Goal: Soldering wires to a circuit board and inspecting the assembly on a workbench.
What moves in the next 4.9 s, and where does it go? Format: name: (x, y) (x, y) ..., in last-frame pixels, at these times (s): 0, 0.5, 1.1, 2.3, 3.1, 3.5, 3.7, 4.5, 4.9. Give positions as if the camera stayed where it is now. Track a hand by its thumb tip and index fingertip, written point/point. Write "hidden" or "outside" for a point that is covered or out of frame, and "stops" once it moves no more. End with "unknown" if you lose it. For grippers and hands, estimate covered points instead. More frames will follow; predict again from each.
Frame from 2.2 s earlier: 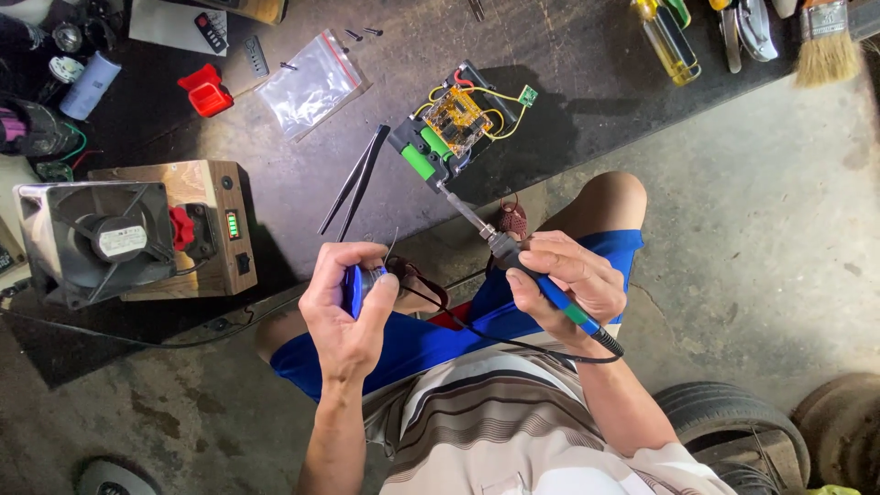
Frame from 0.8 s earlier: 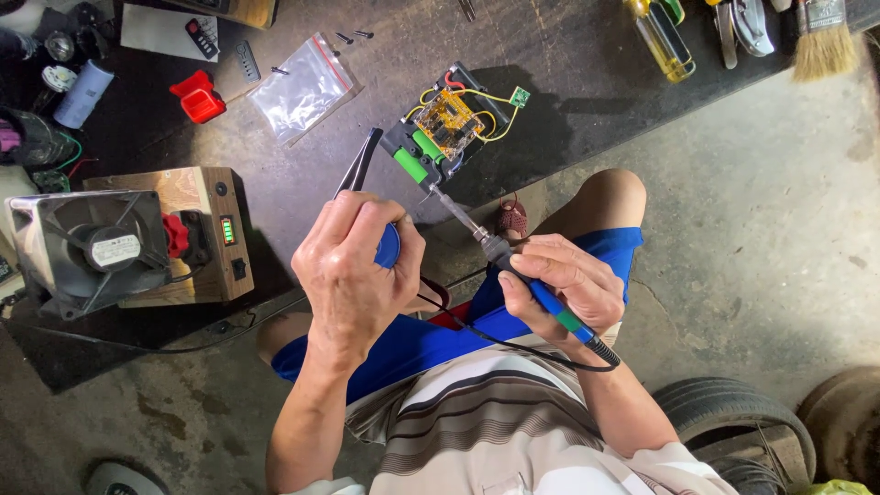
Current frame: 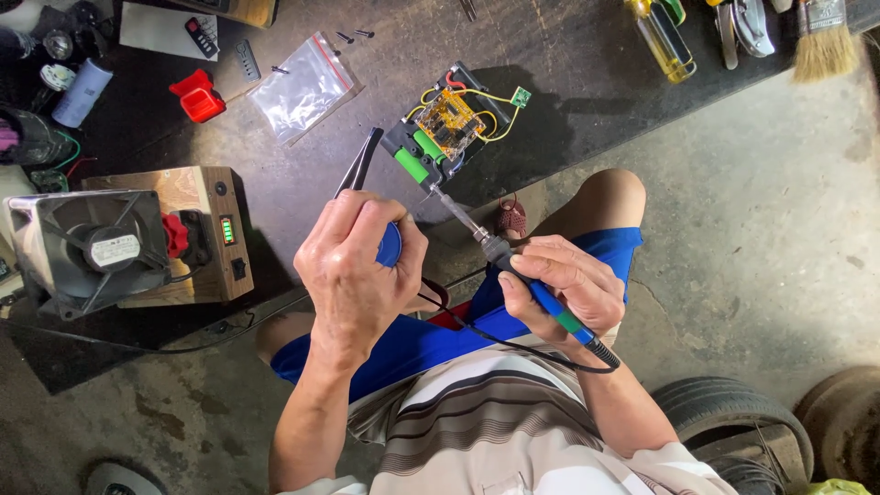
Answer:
blue solder wire spool: (388, 245) (391, 242) (304, 215) hidden (282, 217) stops
metal tweezers: (360, 165) (360, 165) (360, 165) (328, 173) (395, 180) (389, 178) (397, 180) (391, 188) (386, 190)
left hand: (399, 215)/(405, 223) (403, 212)/(410, 220) (302, 196)/(299, 192) (312, 170)/(320, 173) (419, 177)/(420, 172) (419, 176)/(418, 170) (423, 177)/(423, 174) (414, 183)/(416, 177) (413, 184)/(410, 181)

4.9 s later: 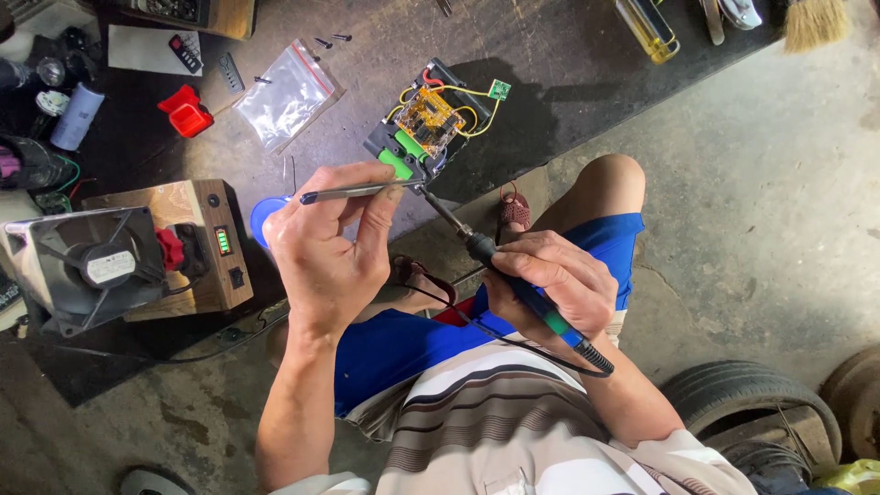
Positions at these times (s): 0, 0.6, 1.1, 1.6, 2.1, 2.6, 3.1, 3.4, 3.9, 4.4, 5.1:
blue soldering iron: (506, 272) (507, 273) (505, 274) (534, 286) (510, 275) (503, 271) (508, 275) (501, 272) stops
metal tweezers: (357, 191) (356, 193) (345, 200) (341, 204) (340, 203) (339, 203) (339, 204) (339, 203) (338, 203) (342, 212) (347, 215)
left hand: (391, 183)/(388, 180) (390, 182)/(389, 187) (381, 187)/(385, 192) (381, 191)/(377, 195) (375, 191)/(376, 193) (375, 191)/(376, 193) (376, 192)/(378, 195) (377, 190)/(378, 193) (377, 190)/(379, 193) (376, 196)/(376, 198) (378, 201)/(374, 201)
right hand: (485, 269)/(500, 261) (485, 268)/(500, 263) (488, 265)/(496, 260) (517, 291)/(534, 279) (492, 276)/(502, 272) (484, 270)/(496, 265) (490, 275)/(500, 268) (478, 271)/(491, 263) stops

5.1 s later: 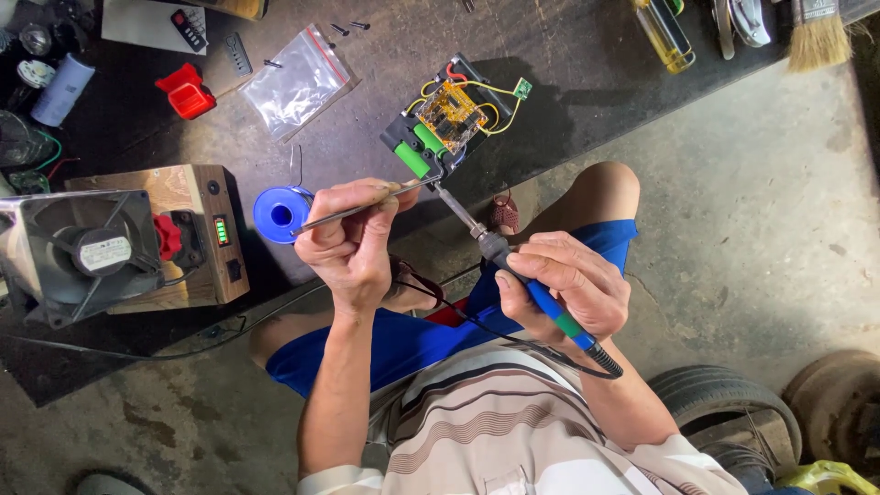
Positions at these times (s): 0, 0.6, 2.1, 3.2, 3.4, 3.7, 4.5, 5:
blue soldering iron: (518, 272) (522, 274) (634, 103) (614, 108) stops
right hand: (500, 270)/(510, 264) (506, 276)/(517, 267) (604, 136)/(611, 118) (576, 135)/(582, 125) stops

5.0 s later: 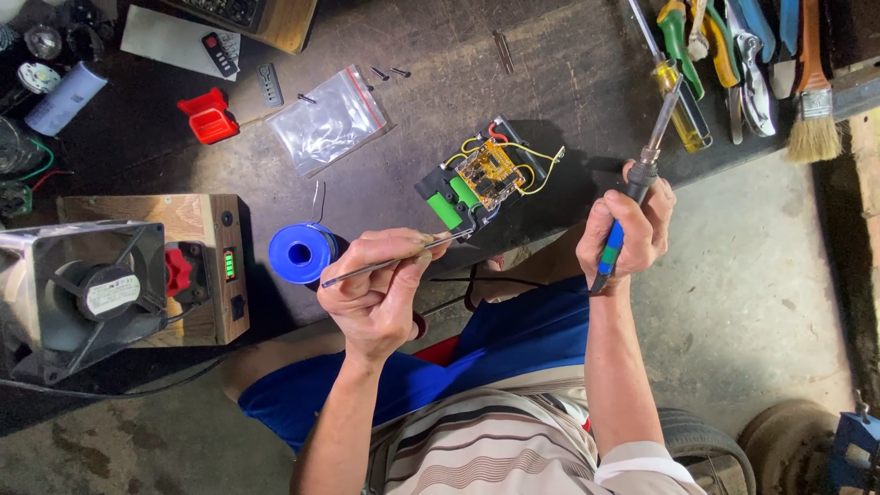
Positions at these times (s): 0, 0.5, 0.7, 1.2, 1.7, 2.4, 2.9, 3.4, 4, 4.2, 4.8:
blue soldering iron: (637, 186) (638, 188) (639, 189) (650, 195) (660, 205) (693, 278) hidden hidden hidden hidden outside
metal tweezers: (392, 260) (393, 259) (394, 260) (388, 268) (433, 281) (468, 342) (355, 413) (228, 383) outside (34, 312) outside
left hand: (429, 247)/(426, 252) (430, 246)/(427, 254) (431, 246)/(429, 254) (418, 258)/(415, 252) (456, 259)/(450, 243) (494, 331)/(483, 314) (355, 418)/(352, 400) outside outside (42, 326)/(28, 286) (9, 375)/(14, 322)
right hand: (605, 203)/(607, 197) (604, 204)/(606, 198) (603, 203)/(605, 197) (605, 202)/(604, 196) (604, 204)/(605, 200) (618, 249)/(628, 236) (255, 37)/(286, 41) outside outside outside outside

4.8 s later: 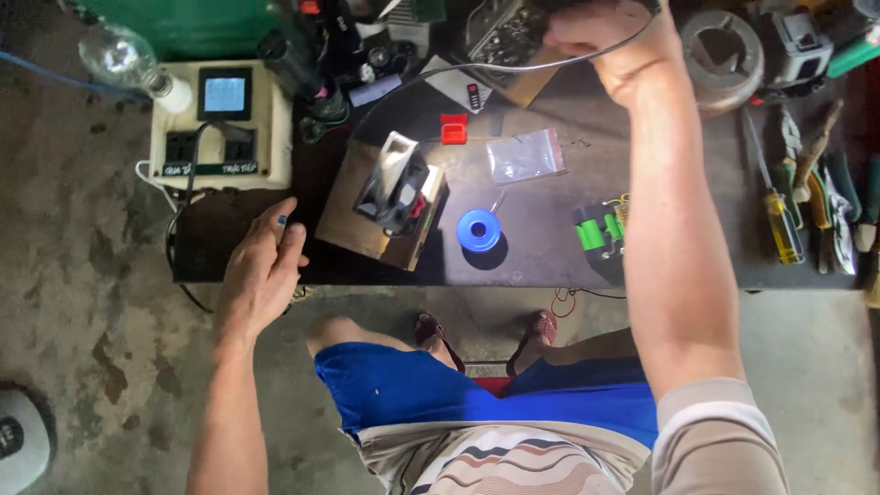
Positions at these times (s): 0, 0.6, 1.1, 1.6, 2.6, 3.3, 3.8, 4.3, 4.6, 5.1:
metal tweezers: (282, 223) (424, 411) (459, 405) (499, 375) (503, 370) (516, 361) (503, 296) (518, 275) (514, 280) (527, 243)
black fan on wooden box: (386, 201) (386, 201) (386, 201) (386, 201) (386, 201) (360, 203) (396, 294) (418, 310) (418, 314) (436, 286)
left hand: (295, 227)/(293, 202) (433, 413)/(457, 360) (116, 198)/(140, 190) (162, 132)/(141, 98) (365, 276)/(322, 251) (386, 286)/(346, 224) (395, 383)/(382, 290) (398, 386)/(390, 309) (417, 391)/(397, 327) (448, 383)/(411, 340)
right hand: (565, 19)/(563, 7) (498, 436)/(470, 352) (454, 409)/(445, 414) (506, 388)/(494, 387) (503, 375)/(495, 372) (508, 367)/(503, 361) (507, 312)/(477, 271) (517, 364)/(479, 257) (518, 362)/(473, 257) (528, 326)/(485, 241)

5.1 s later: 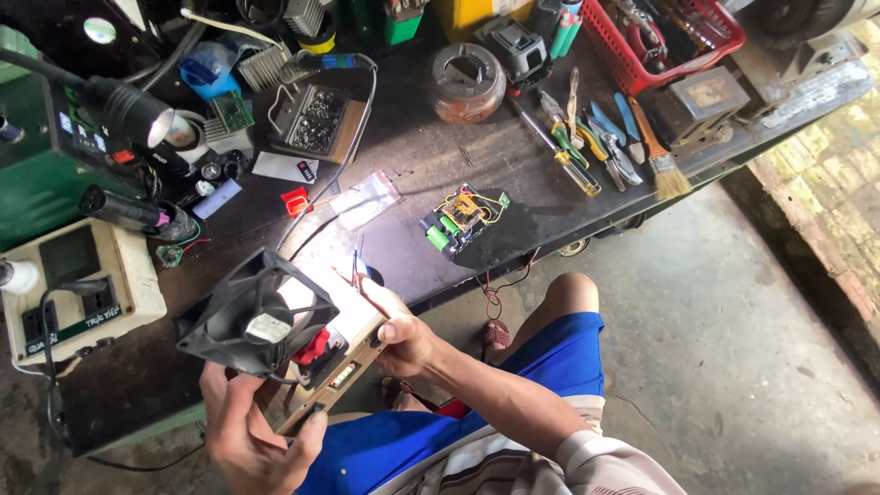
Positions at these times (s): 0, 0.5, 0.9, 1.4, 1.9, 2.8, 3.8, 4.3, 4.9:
blue solder wire spool: (346, 277) (346, 277) (346, 277) (346, 277) (346, 277) (346, 277) (346, 277) (346, 277) (378, 287)
metal tweezers: (356, 268) hidden hidden hidden (415, 361) (495, 335) (547, 277) (542, 138) (546, 159)
black fan on wooden box: (291, 337) (352, 319) (421, 302) (356, 385) (384, 453) (290, 373) hidden hidden hidden
left hand: (322, 413)/(279, 392) (357, 416)/(299, 340) (387, 432)/(307, 311) outside/(266, 374) outside/(370, 490) (286, 378)/(274, 395) (323, 360)/(249, 387) (382, 372)/(369, 365) (392, 296)/(378, 260)
right hand: (377, 334)/(328, 282) (435, 329)/(385, 270) (506, 322)/(494, 323) (422, 346)/(392, 347) (448, 446)/(398, 373) (490, 351)/(479, 335) (536, 289)/(521, 285) (555, 174)/(551, 148) (548, 255)/(547, 252)

